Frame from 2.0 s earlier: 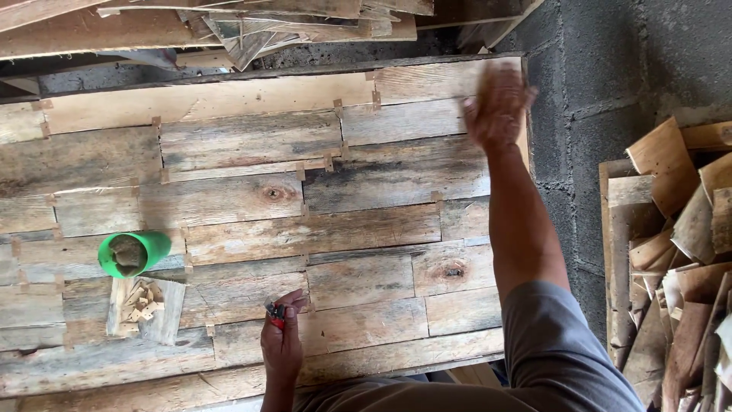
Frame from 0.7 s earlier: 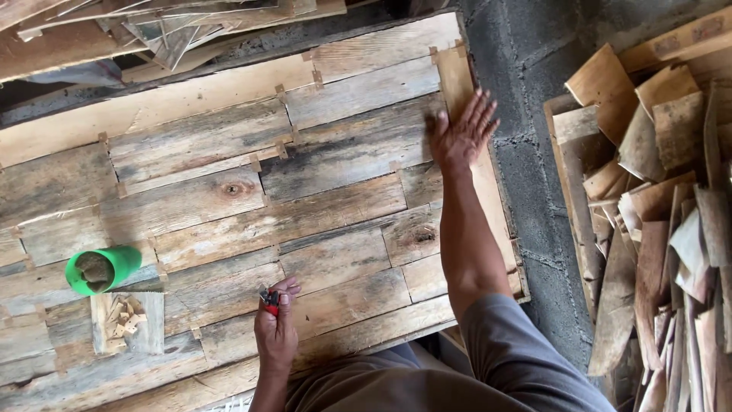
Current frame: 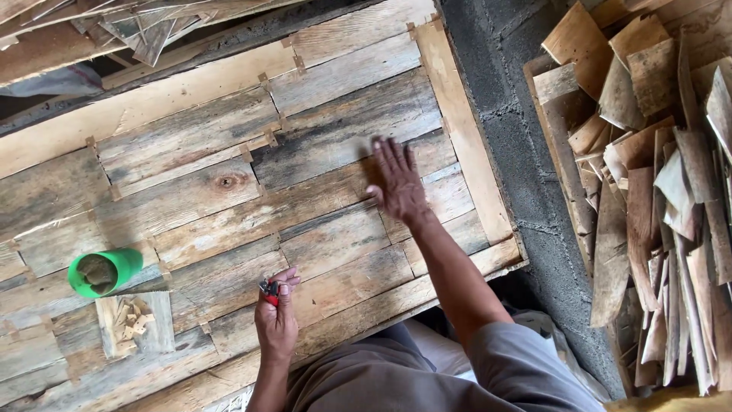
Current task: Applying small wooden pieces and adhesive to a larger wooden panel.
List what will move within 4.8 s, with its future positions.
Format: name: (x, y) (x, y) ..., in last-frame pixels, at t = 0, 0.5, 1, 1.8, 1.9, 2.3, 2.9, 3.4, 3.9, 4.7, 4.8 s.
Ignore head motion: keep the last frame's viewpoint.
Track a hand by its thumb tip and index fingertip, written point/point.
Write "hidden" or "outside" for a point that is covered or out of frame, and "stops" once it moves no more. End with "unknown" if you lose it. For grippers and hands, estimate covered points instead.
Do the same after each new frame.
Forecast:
red utility knife: (271, 295) (269, 299) (272, 299) (270, 307) (270, 307) (274, 308) (267, 334) (264, 343) (266, 350) (273, 355) (271, 359)
left hand: (284, 286)/(292, 274) (282, 291)/(290, 280) (286, 292)/(295, 286) (283, 297)/(290, 287) (285, 297)/(291, 292) (288, 300)/(297, 290) (283, 329)/(292, 318) (279, 340)/(288, 330) (282, 346)/(292, 335) (284, 353)/(293, 341) (284, 356)/(290, 342)
right hand: (381, 175)/(382, 138) (406, 158)/(444, 146) (439, 148)/(483, 134) (404, 59)/(436, 31) (406, 66)/(438, 41) (456, 174)/(495, 158) (457, 213)/(502, 207) (472, 256)/(513, 245) (460, 280)/(498, 262) (390, 245)/(418, 206) (364, 245)/(375, 203)

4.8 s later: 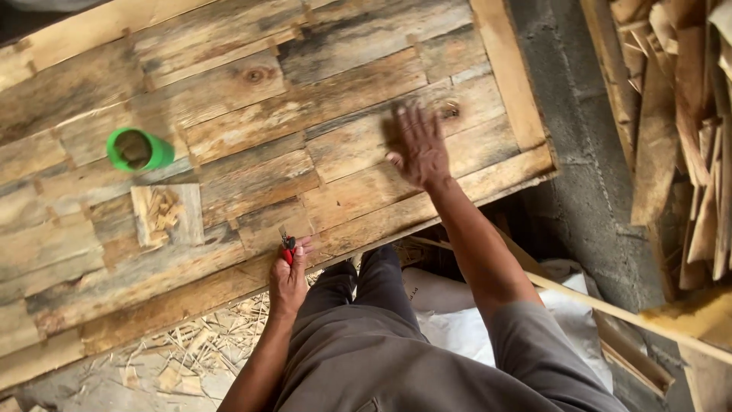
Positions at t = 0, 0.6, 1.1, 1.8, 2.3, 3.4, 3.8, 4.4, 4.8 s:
red utility knife: (287, 252) (278, 267) (277, 270) (280, 273) (275, 283) (272, 301) (272, 313) (280, 347) (288, 367)
left hand: (299, 247)/(306, 241) (287, 260)/(295, 252) (287, 264)/(294, 254) (289, 266)/(296, 257) (283, 276)/(291, 267) (281, 295)/(291, 281) (279, 306)/(287, 292) (284, 337)/(295, 321) (288, 359)/(294, 339)
right hand: (378, 148)/(390, 104) (369, 135)/(361, 129) (466, 99)/(464, 113) (436, 161)/(428, 163) (378, 278)/(363, 240) (358, 223)/(361, 207) (350, 281)/(337, 244) (320, 304)/(292, 281) (312, 300)/(287, 275)

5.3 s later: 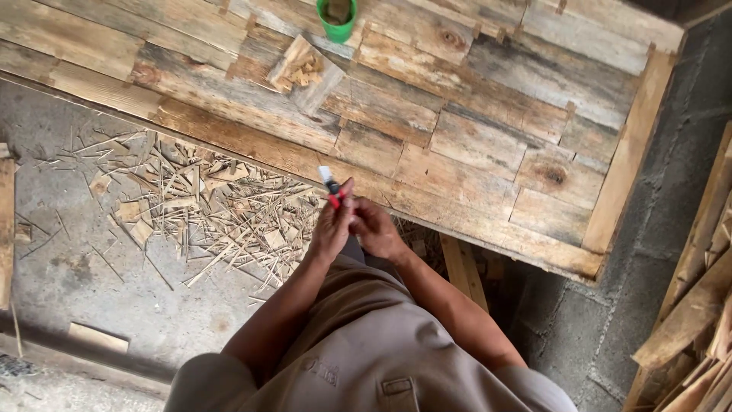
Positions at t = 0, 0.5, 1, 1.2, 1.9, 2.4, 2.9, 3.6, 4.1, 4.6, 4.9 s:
red utility knife: (335, 196) (382, 161) (376, 156) (378, 157) (379, 159) (383, 160) (377, 157) stops
small brown tape strip: hidden hidden hidden hidden hidden (276, 82) (280, 82) (315, 41) (319, 6) (335, 4) (337, 5)
left hand: (345, 204)/(351, 185) (269, 81)/(277, 81) (273, 81)/(271, 76) (272, 80)/(272, 83) (268, 75)/(266, 79) (266, 77)/(268, 75) (273, 80)/(275, 79) (304, 36)/(307, 34) (307, 3)/outside (329, 6)/(308, 8) (329, 3)/(311, 7)
right hand: (346, 218)/(342, 208) (389, 179)/(394, 176) (383, 170)/(390, 165) (384, 170)/(392, 165) (388, 172)/(396, 166) (391, 168)/(402, 161) (386, 135)/(397, 124) (322, 50)/(325, 52) (331, 9)/(333, 9) (335, 4)/outside (338, 5)/outside

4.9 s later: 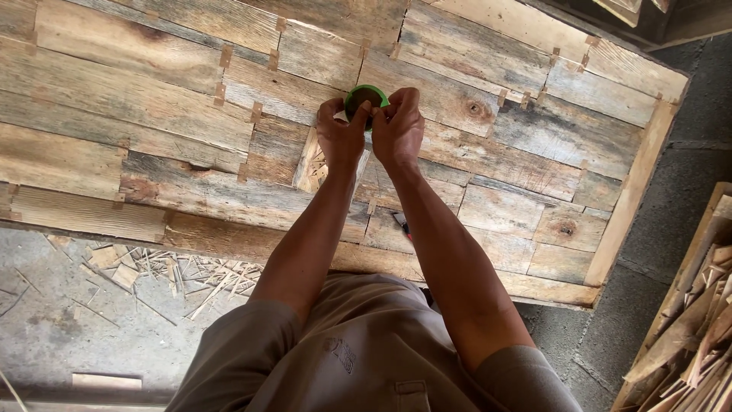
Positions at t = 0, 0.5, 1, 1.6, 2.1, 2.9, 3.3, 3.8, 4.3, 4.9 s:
small brown tape strip: (377, 108) (370, 110) (367, 113) (360, 117) (417, 171) (582, 254) (576, 233) (558, 216) stops
left hand: (368, 104)/(342, 99) (359, 103)/(344, 91) (359, 106)/(344, 88) (354, 112)/(340, 101) (412, 175)/(396, 160) (522, 251)/(534, 231) (529, 240)/(544, 222) (535, 250)/(544, 219) (529, 246)/(544, 217) (538, 250)/(550, 217)
right hand: (381, 110)/(394, 100) (385, 110)/(402, 100) (397, 119)/(391, 100) (383, 151)/(375, 108) (424, 174)/(424, 174) (584, 256)/(582, 254) (587, 233)/(580, 233) (567, 215)/(564, 215) (561, 212)/(560, 213) (562, 211)/(559, 212)

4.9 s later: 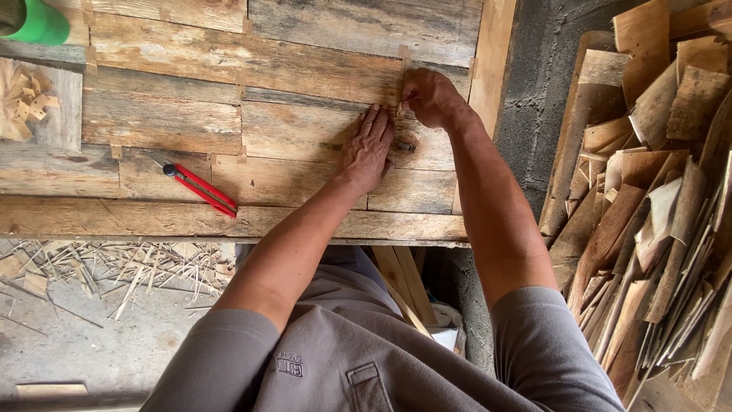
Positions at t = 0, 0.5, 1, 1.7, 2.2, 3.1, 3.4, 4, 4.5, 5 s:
left hand: (391, 163)/(389, 114) (381, 154)/(392, 117) (380, 151)/(390, 117) (376, 155)/(379, 147) (382, 153)/(394, 102) (387, 157)/(390, 111) (386, 160)/(388, 112) (386, 157)/(387, 112) (386, 163)/(384, 115) (384, 143)/(385, 104)
right hand: (408, 103)/(406, 105) (408, 101)/(403, 101) (405, 104)/(404, 101) (403, 105)/(405, 98) (394, 103)/(415, 86) (398, 116)/(414, 88) (399, 105)/(410, 90) (395, 102)/(414, 87) (415, 110)/(408, 89) (471, 146)/(462, 154)

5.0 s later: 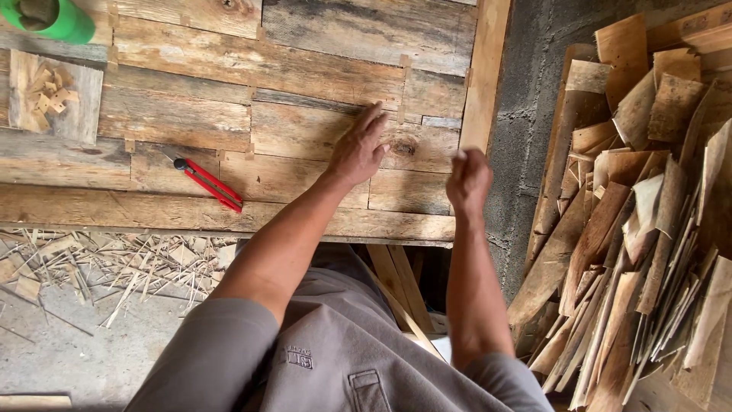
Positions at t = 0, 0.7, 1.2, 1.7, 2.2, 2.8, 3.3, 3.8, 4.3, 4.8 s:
square veneer piece holding tape bits: (55, 97) (55, 97) (55, 97) (55, 97) (55, 97) (59, 111) (66, 118) (13, 111) stops
small brown tape strip: hidden hidden hidden hidden hidden hidden (67, 133) (44, 142) (67, 140) (16, 94)
left hand: (383, 147)/(384, 111) (220, 232)/(161, 206) (83, 152)/(80, 146) (103, 141)/(87, 132) (102, 144)/(90, 140) (93, 140)/(77, 139) (74, 135)/(57, 126) (38, 132)/(33, 135) (61, 136)/(68, 132) (34, 104)/(33, 93)
right hand: (463, 150)/(454, 159) (475, 219)/(483, 218) (302, 184)/(307, 176) (201, 182)/(205, 174) (162, 173)/(163, 161) (114, 168)/(116, 156) (115, 170)/(117, 158) (106, 164)/(112, 157) (57, 136)/(59, 134) (23, 110)/outside

